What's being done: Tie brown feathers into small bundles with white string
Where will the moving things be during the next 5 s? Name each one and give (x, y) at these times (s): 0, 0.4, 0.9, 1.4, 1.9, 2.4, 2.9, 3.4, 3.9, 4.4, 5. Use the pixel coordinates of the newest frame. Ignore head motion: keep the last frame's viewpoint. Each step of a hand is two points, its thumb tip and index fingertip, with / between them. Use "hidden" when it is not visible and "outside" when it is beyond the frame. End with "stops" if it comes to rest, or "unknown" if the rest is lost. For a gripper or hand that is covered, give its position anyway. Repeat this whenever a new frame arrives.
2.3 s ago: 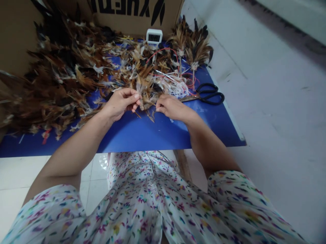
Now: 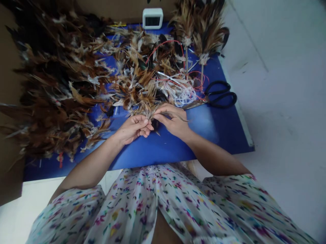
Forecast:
small bunch of brown feathers: (149, 117) (149, 116) (148, 116) (137, 106) (135, 102) (145, 104) (153, 115) (156, 121) (151, 117) stops
thin dark brown feather: (171, 117) (168, 118) (179, 102) hidden hidden hidden hidden hidden hidden hidden hidden
slender brown feather: hidden hidden hidden (165, 121) (165, 121) (163, 129) (172, 115) (173, 122) hidden hidden hidden
left hand: (151, 121)/(149, 124) (153, 121)/(148, 125) (153, 120)/(148, 124) (145, 110)/(137, 113) (137, 106)/(134, 110) (143, 109)/(141, 111) (150, 118)/(149, 120) (151, 123)/(152, 123) (148, 121)/(147, 121) (149, 121)/(148, 121) (148, 121)/(149, 119)
right hand: (153, 116)/(155, 117) (153, 119)/(152, 119) (171, 105)/(171, 92) (166, 114)/(167, 114) (170, 128)/(171, 124) (170, 127)/(169, 131) (161, 114)/(165, 112) (162, 106)/(166, 106) (153, 116)/(156, 117) stops

